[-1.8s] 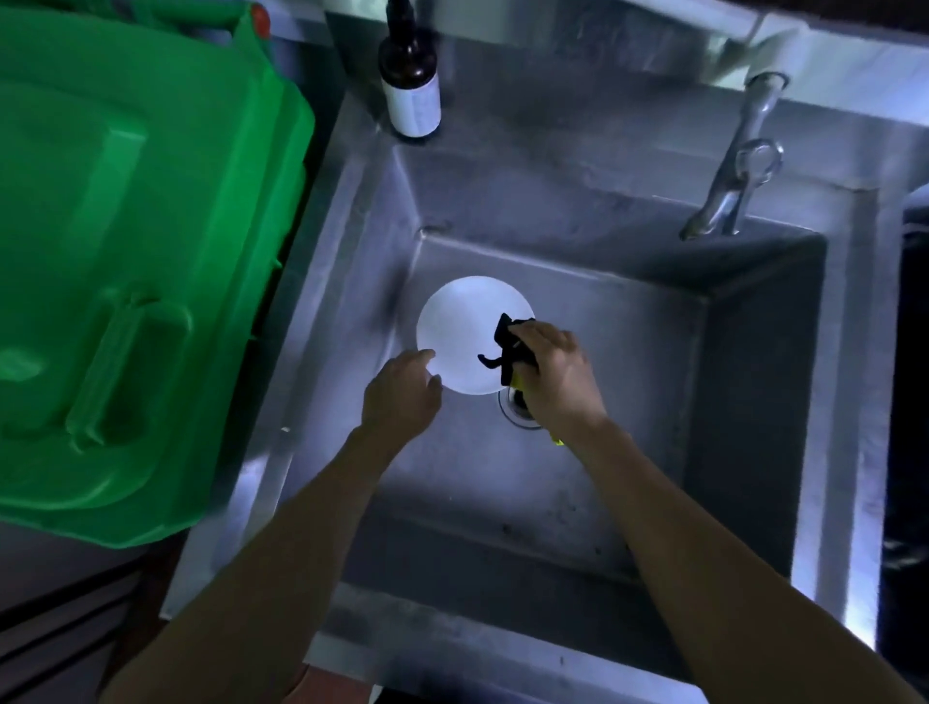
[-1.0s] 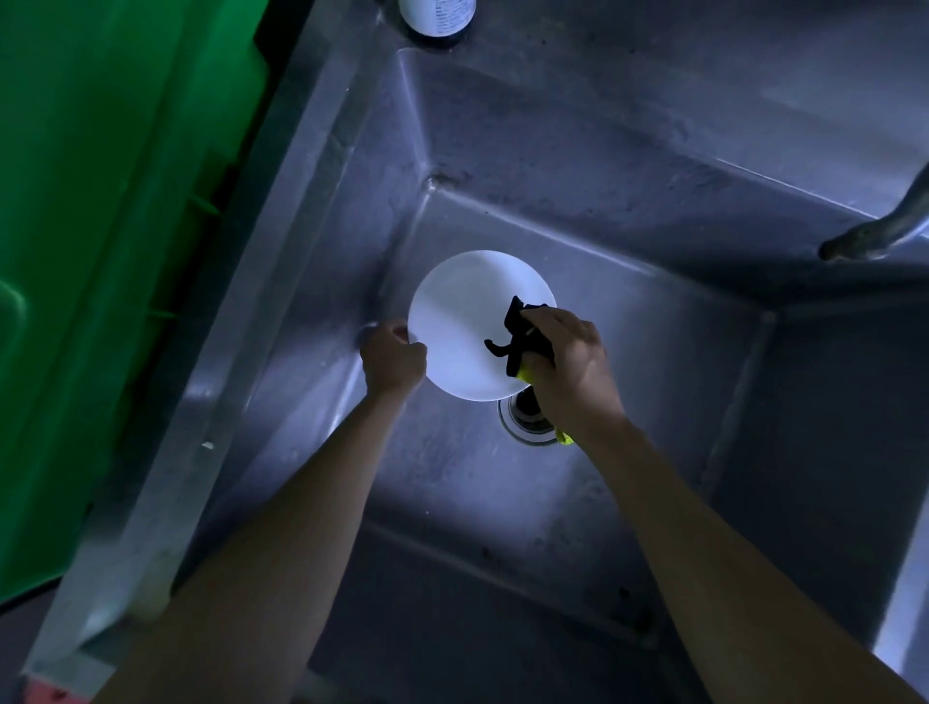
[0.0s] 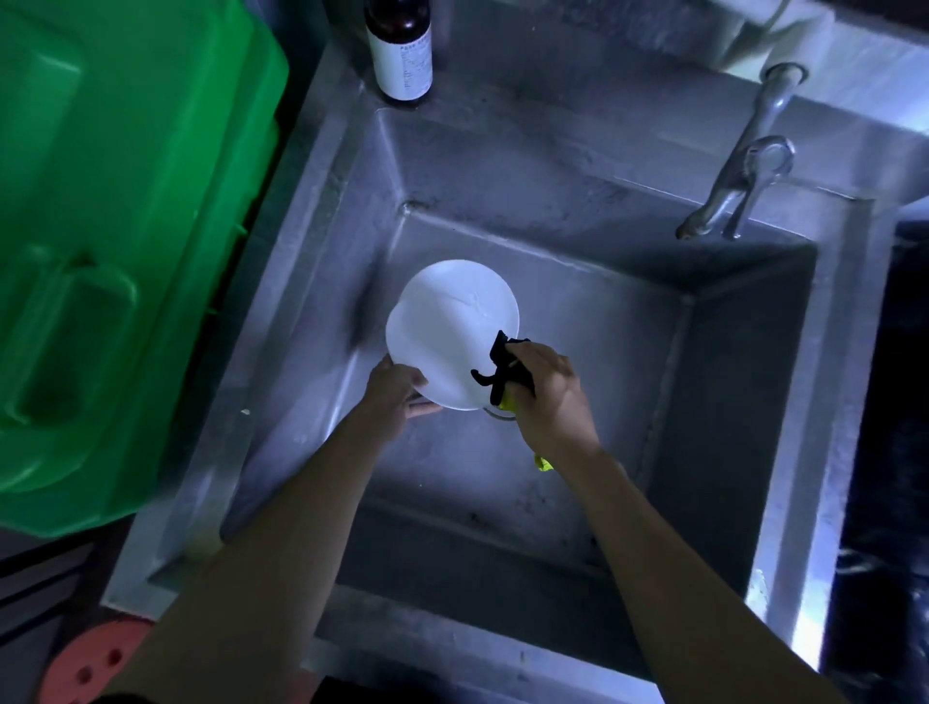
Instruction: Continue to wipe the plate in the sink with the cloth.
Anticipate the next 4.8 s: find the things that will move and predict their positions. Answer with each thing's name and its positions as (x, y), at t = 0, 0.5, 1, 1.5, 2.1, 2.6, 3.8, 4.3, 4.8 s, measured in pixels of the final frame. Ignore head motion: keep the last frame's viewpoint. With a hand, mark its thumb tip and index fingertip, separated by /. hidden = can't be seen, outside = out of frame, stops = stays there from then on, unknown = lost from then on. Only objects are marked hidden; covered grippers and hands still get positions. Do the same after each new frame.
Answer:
black and yellow cloth: (512, 377) (528, 397) (564, 402) (649, 384) (807, 353) (769, 487) (769, 434) (707, 475) (729, 450)
white round plate: (453, 341) (478, 389) (599, 427) (777, 517) (818, 523) (882, 557) (865, 550) (813, 514) (782, 548)
left hand: (425, 389)/(417, 348) (447, 417)/(459, 374) (512, 461)/(541, 403) (613, 512)/(656, 463) (658, 552)/(681, 484) (700, 580)/(757, 510) (682, 584)/(725, 502) (661, 611)/(639, 459) (629, 622)/(619, 489)
right hand: (519, 391)/(502, 355) (529, 412)/(524, 362) (567, 437)/(580, 363) (654, 445)/(658, 353) (791, 409)/(829, 327) (761, 549)/(780, 461) (762, 490)/(793, 399) (699, 536)/(725, 446) (738, 473)/(774, 404)

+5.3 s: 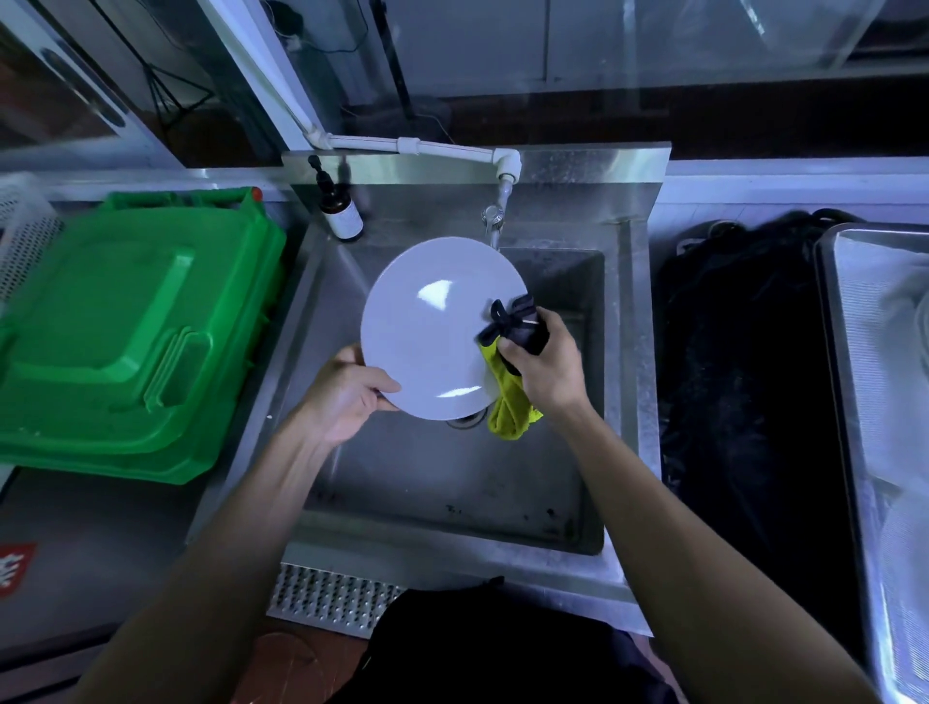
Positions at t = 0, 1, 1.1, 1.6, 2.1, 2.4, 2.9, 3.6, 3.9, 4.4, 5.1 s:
black and yellow cloth: (512, 354) (529, 332) (535, 320) (531, 337) (535, 359) (491, 350) (474, 344) (523, 335) (527, 323) (472, 326) (476, 303)
white round plate: (446, 328) (455, 337) (464, 326) (471, 332) (440, 329) (449, 345) (460, 330) (455, 330) (467, 353) (487, 402) (477, 370)
left hand: (396, 389)/(412, 357) (411, 360)/(421, 341) (407, 348)/(414, 334) (448, 327)/(458, 338) (421, 336)/(417, 323) (432, 355)/(431, 339) (442, 351)/(444, 330) (431, 359)/(436, 328) (430, 381)/(440, 352) (458, 406)/(471, 386) (450, 395)/(458, 365)
right hand: (505, 340)/(523, 310) (520, 329)/(531, 305) (532, 326)/(540, 292) (549, 356)/(538, 327) (514, 368)/(526, 328) (478, 359)/(489, 307) (477, 365)/(480, 326) (532, 336)/(543, 306) (536, 316)/(539, 289) (478, 339)/(468, 307) (485, 308)/(486, 276)

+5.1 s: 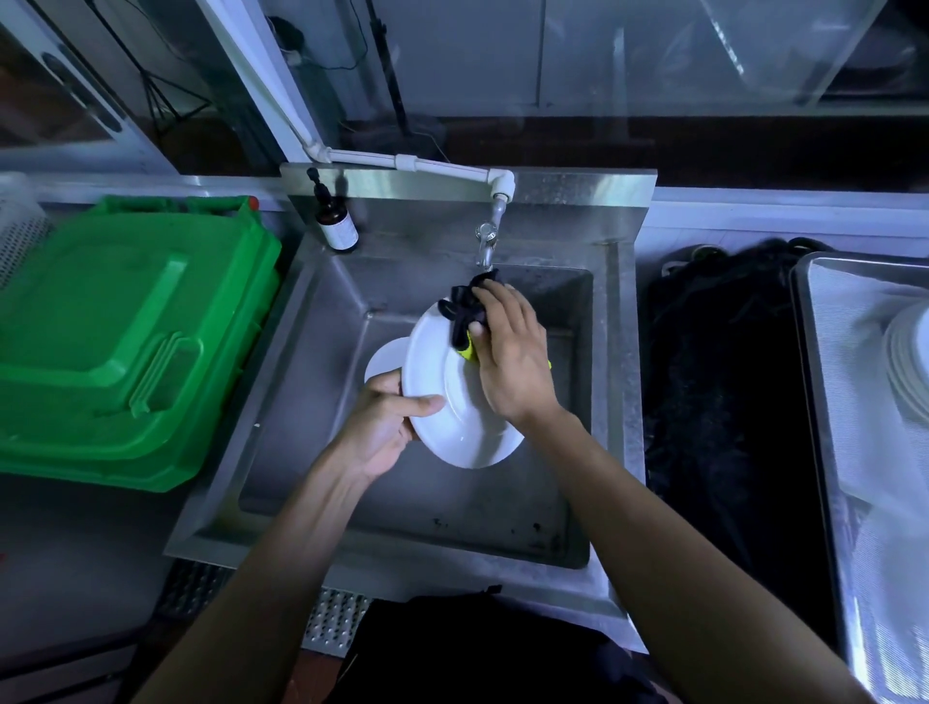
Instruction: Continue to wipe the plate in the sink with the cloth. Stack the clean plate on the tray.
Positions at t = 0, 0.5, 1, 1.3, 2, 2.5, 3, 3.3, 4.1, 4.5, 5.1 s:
black and yellow cloth: (470, 316) (451, 322) (443, 339) (445, 334) (432, 373) (434, 411) (633, 454) (882, 545) outside outside outside
white round plate: (470, 382) (432, 351) (380, 338) (360, 330) (363, 322) (376, 289) (593, 335) (787, 399) outside outside outside
left hand: (443, 406)/(451, 377) (423, 375)/(432, 348) (374, 368)/(394, 344) (357, 362)/(374, 337) (363, 346)/(380, 323) (391, 310)/(390, 286) (542, 346)/(554, 350) (686, 390)/(784, 404) outside outside outside
right hand: (479, 321)/(480, 291) (447, 352)/(456, 311) (440, 360)/(459, 325) (448, 344)/(471, 310) (434, 375)/(465, 348) (435, 424)/(454, 384) (645, 464)/(674, 422) (874, 571)/(921, 525) outside outside outside

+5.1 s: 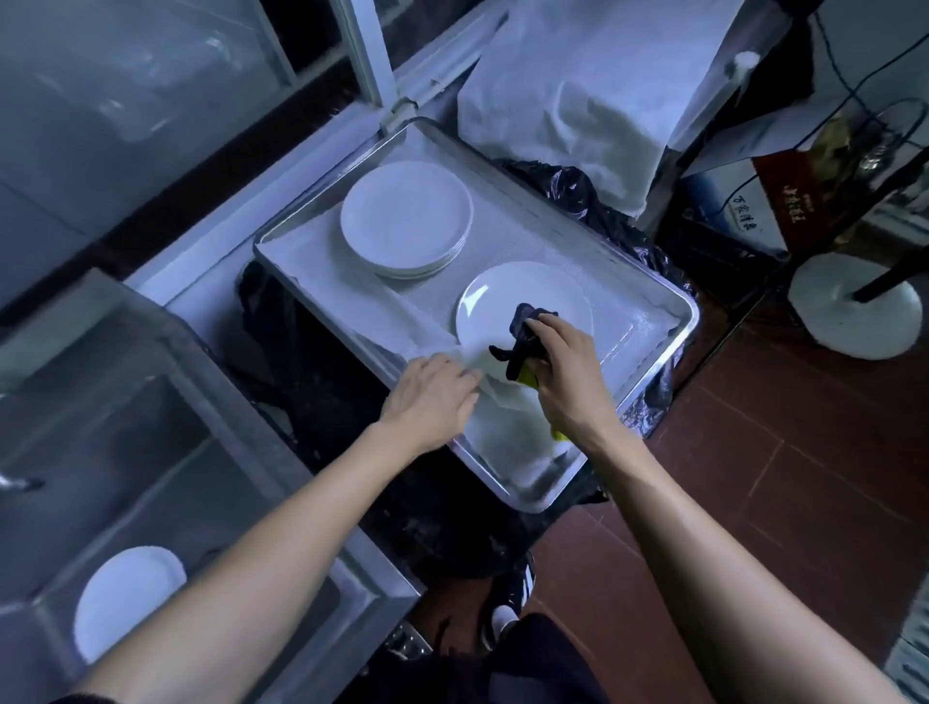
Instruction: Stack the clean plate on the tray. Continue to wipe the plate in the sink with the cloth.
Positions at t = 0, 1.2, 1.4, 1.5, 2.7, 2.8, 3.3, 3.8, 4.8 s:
black and yellow cloth: (528, 348) (36, 613) (48, 625) (57, 624) (133, 597) (132, 599) (106, 622) (46, 643) outside
white round plate: (131, 605) (131, 605) (131, 605) (131, 605) (143, 601) (141, 602) (95, 631) (58, 652) (28, 583)
left hand: (472, 390)/(476, 370) outside/(30, 681) outside/(35, 690) outside/(40, 685) (130, 659)/(131, 656) (129, 660)/(130, 658) (76, 665)/(63, 656) (24, 703)/(23, 667) outside
right hand: (542, 366)/(530, 326) (50, 614)/(25, 592) (63, 623)/(36, 608) (66, 622)/(45, 608) (132, 595)/(117, 589) (134, 596)/(118, 589) (109, 620)/(92, 612) (50, 642)/(27, 620) outside

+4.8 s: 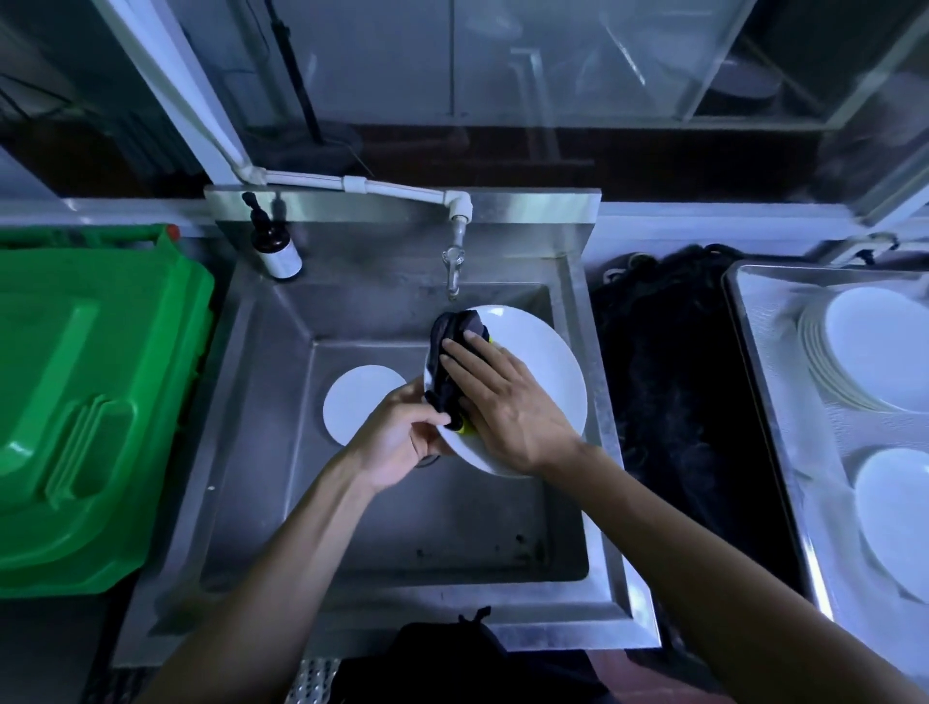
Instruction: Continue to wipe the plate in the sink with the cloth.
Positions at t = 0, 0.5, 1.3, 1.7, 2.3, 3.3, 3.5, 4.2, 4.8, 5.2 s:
black and yellow cloth: (454, 369) (497, 329) (519, 390) (459, 368) (483, 331) (478, 396) (492, 394) (520, 400) (517, 404) (533, 379)
white round plate: (507, 390) (513, 398) (512, 375) (499, 392) (480, 395) (448, 363) (450, 364) (452, 376) (440, 401) (457, 386)
left hand: (450, 422)/(459, 394) (473, 442)/(482, 408) (488, 431)/(486, 388) (456, 438)/(463, 398) (451, 448)/(457, 404) (431, 436)/(432, 391) (435, 436)/(433, 394) (415, 436)/(420, 402) (386, 433)/(403, 404) (400, 423)/(413, 398)
right hand: (458, 397)/(450, 358) (502, 353)/(497, 312) (527, 418)/(520, 374) (470, 409)/(452, 354) (486, 352)/(486, 310) (476, 416)/(486, 375) (491, 401)/(518, 366) (519, 376)/(532, 350) (513, 386)/(518, 366) (534, 373)/(538, 349)

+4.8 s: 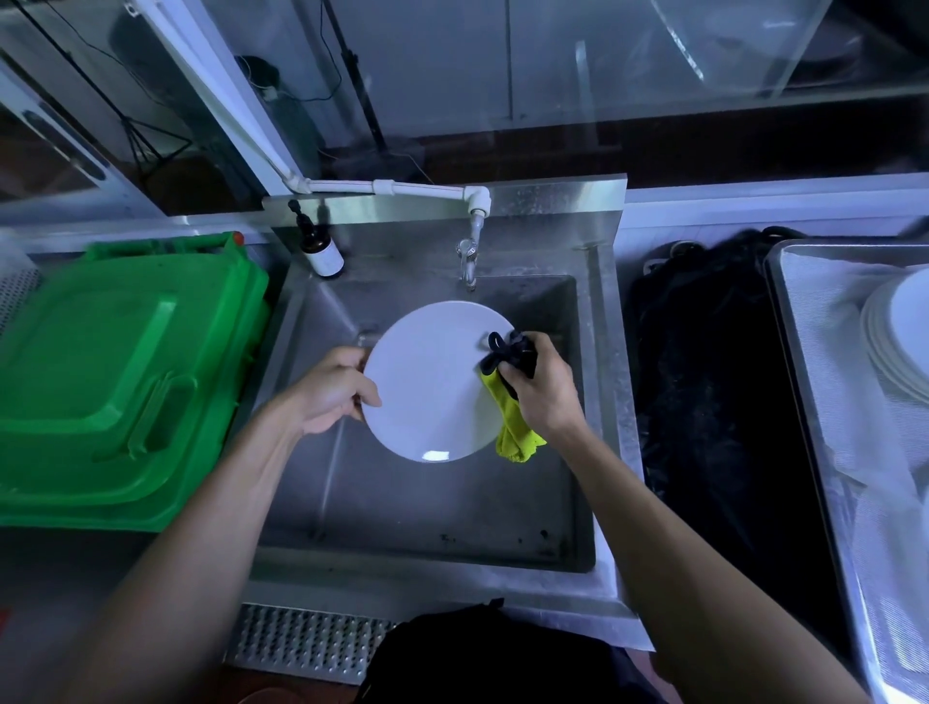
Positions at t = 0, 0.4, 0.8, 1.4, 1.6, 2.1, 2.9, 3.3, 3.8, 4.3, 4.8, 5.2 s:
black and yellow cloth: (512, 386) (525, 360) (544, 348) (526, 358) (520, 368) (460, 382) (496, 365) (517, 358) (508, 324) (461, 347) (485, 313) (503, 327)
white round plate: (440, 382) (457, 368) (477, 361) (460, 354) (435, 350) (454, 373) (454, 351) (454, 352) (484, 382) (496, 405) (484, 381) (487, 372)
left hand: (379, 406)/(398, 381) (398, 399)/(409, 376) (393, 349)/(435, 391) (423, 358)/(423, 345) (410, 361)/(404, 342) (430, 393)/(429, 365) (438, 378)/(434, 349) (432, 384)/(434, 349) (449, 406)/(460, 372) (459, 417)/(471, 382) (456, 407)/(465, 376) (465, 402)/(471, 374)
right hand: (510, 368)/(514, 349) (528, 355)/(529, 330) (560, 370)/(552, 330) (546, 379)/(528, 346) (532, 392)/(517, 351) (461, 384)/(456, 342) (502, 379)/(510, 347) (528, 353)/(538, 327) (508, 328)/(503, 299) (459, 368)/(445, 341) (493, 316)/(491, 286) (509, 336)/(515, 299)

